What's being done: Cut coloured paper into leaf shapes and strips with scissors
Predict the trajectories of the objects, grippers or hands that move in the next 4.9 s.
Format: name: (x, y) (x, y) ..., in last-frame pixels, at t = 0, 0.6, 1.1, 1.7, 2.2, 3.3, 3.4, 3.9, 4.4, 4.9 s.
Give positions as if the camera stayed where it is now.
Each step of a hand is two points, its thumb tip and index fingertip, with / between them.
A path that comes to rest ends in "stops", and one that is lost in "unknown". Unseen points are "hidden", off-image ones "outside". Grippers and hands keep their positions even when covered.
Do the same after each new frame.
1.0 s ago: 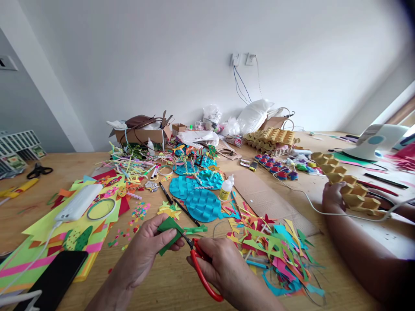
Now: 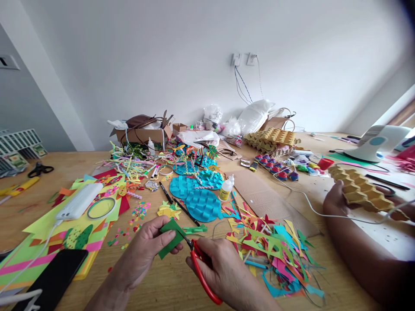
red-handled scissors: (198, 263) (196, 263) (195, 264) (194, 270) (195, 272) (201, 258) (200, 251) (200, 242) (194, 269) (192, 265)
small piece of green paper: (172, 235) (172, 239) (170, 244) (172, 252) (172, 257) (171, 256) (174, 253) (175, 243) (166, 230) (168, 232)
left hand: (177, 232)/(178, 234) (179, 235)/(180, 240) (177, 240)/(177, 246) (180, 247)/(180, 253) (181, 251)/(181, 257) (180, 249)/(175, 258) (182, 247)/(175, 257) (184, 250)/(179, 254) (174, 235)/(172, 235) (177, 238)/(176, 235)
right hand: (193, 256)/(203, 267) (189, 258)/(203, 270) (190, 260)/(199, 272) (191, 266)/(194, 279) (190, 268)/(194, 278) (190, 266)/(194, 263) (187, 262)/(191, 254) (186, 250)/(191, 244) (192, 265)/(198, 276) (190, 261)/(196, 274)

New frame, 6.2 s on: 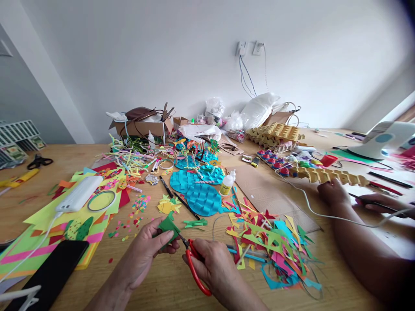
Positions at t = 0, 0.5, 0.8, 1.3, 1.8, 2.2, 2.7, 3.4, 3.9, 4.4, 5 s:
red-handled scissors: (192, 257) (192, 259) (193, 258) (191, 261) (192, 260) (192, 262) (190, 266) (199, 247) (197, 240) (196, 237) (190, 263)
small piece of green paper: (169, 227) (169, 232) (171, 234) (173, 239) (173, 242) (174, 248) (172, 254) (169, 254) (174, 244) (173, 239) (165, 226)
left hand: (175, 232)/(175, 233) (176, 230)/(177, 234) (177, 234)/(178, 236) (179, 237)/(180, 240) (175, 235)/(176, 240) (179, 237)/(179, 249) (178, 242)/(179, 252) (176, 242)/(172, 256) (181, 243)/(180, 245) (181, 243)/(179, 250) (173, 229)/(173, 229)
right hand: (187, 252)/(197, 264) (189, 255)/(197, 267) (188, 255)/(197, 267) (187, 253)/(193, 269) (187, 254)/(194, 269) (186, 254)/(187, 268) (182, 259)/(182, 276) (184, 255)/(190, 250) (185, 247)/(190, 242) (185, 245)/(190, 240) (187, 257)/(194, 270)

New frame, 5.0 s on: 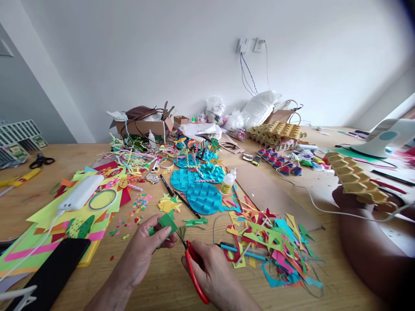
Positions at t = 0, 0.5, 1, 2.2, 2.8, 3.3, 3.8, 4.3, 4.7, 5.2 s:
red-handled scissors: (191, 261) (189, 259) (190, 259) (193, 261) (191, 260) (191, 260) (191, 264) (189, 270) (196, 246) (199, 236)
small piece of green paper: (165, 225) (169, 226) (170, 227) (171, 233) (173, 239) (172, 242) (173, 250) (171, 257) (173, 249) (176, 236)
left hand: (173, 227)/(174, 227) (175, 230)/(176, 228) (177, 231)/(177, 232) (177, 230)/(178, 233) (181, 235)/(183, 238) (176, 230)/(176, 239) (179, 237)/(178, 246) (176, 244)/(174, 254) (177, 236)/(174, 249) (179, 241)/(179, 235)
right hand: (187, 255)/(195, 268) (187, 253)/(195, 265) (188, 253)/(194, 267) (187, 254)/(194, 269) (187, 251)/(192, 268) (187, 253)/(191, 268) (184, 257)/(186, 272) (184, 263)/(187, 281) (182, 254)/(188, 247) (185, 243)/(191, 238)

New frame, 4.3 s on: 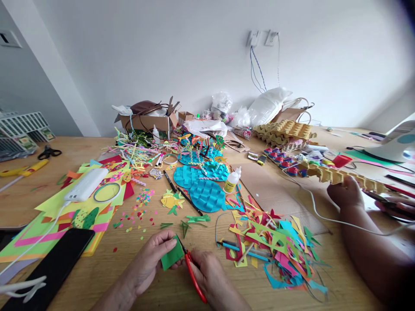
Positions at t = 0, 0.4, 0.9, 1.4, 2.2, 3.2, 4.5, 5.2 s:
red-handled scissors: (191, 266) (199, 243) (202, 234) (195, 247) (188, 255) stops
small piece of green paper: (172, 253) (175, 245) (179, 233) (167, 227) (166, 223) (169, 222) (174, 234) (173, 236)
left hand: (178, 241)/(176, 250) (180, 233)/(176, 245) (182, 237)/(181, 232) (177, 231)/(175, 236) (176, 227)/(177, 228) (178, 228)/(178, 229) (180, 232)/(179, 236) (176, 226)/(176, 236)
right hand: (185, 259)/(188, 277) (184, 250)/(190, 244) (188, 240)/(194, 236) (186, 244)/(191, 248) (187, 250)/(192, 262) (188, 249)/(194, 262) (186, 251)/(192, 266) (185, 248)/(191, 264)

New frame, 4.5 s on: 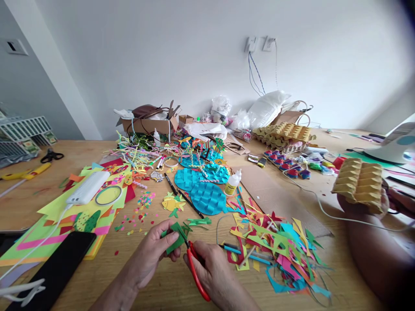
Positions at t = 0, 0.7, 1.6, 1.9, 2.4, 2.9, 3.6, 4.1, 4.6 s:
red-handled scissors: (192, 261) (192, 260) (190, 269) (191, 267) (197, 242) (195, 237) stops
small piece of green paper: (176, 237) (174, 238) (173, 253) (171, 253) (175, 248) (174, 243) (172, 237) (167, 234) (169, 235)
left hand: (181, 234)/(181, 238) (178, 228)/(178, 238) (179, 239)/(178, 248) (177, 239)/(176, 248) (181, 236)/(177, 248) (177, 235)/(177, 239) (183, 243)/(178, 250) (178, 236)/(174, 243) (183, 239)/(177, 248)
right hand: (188, 253)/(194, 269) (187, 251)/(193, 267) (182, 260)/(183, 276) (184, 258)/(187, 277) (184, 250)/(188, 243) (184, 245)/(188, 238) stops

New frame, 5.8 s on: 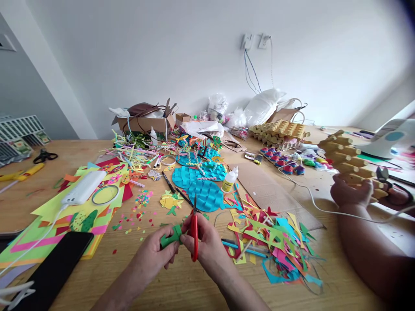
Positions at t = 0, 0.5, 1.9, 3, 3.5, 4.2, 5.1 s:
red-handled scissors: (195, 229) (197, 224) (194, 220) (193, 220) (186, 258) (187, 252) (186, 249)
small piece of green paper: (172, 236) (173, 229) (176, 218) (180, 215) (173, 204) (180, 208) (179, 209)
left hand: (185, 243)/(175, 249) (186, 234)/(181, 241) (176, 225)/(176, 228) (178, 226)/(173, 236) (172, 216)/(168, 226) (180, 220)/(177, 229) (175, 217)/(175, 225)
right hand: (180, 238)/(185, 230) (182, 228)/(189, 222) (178, 229)/(186, 218) (176, 225)/(183, 217) (180, 248)/(187, 261) (180, 240)/(185, 255) (179, 241)/(188, 254)

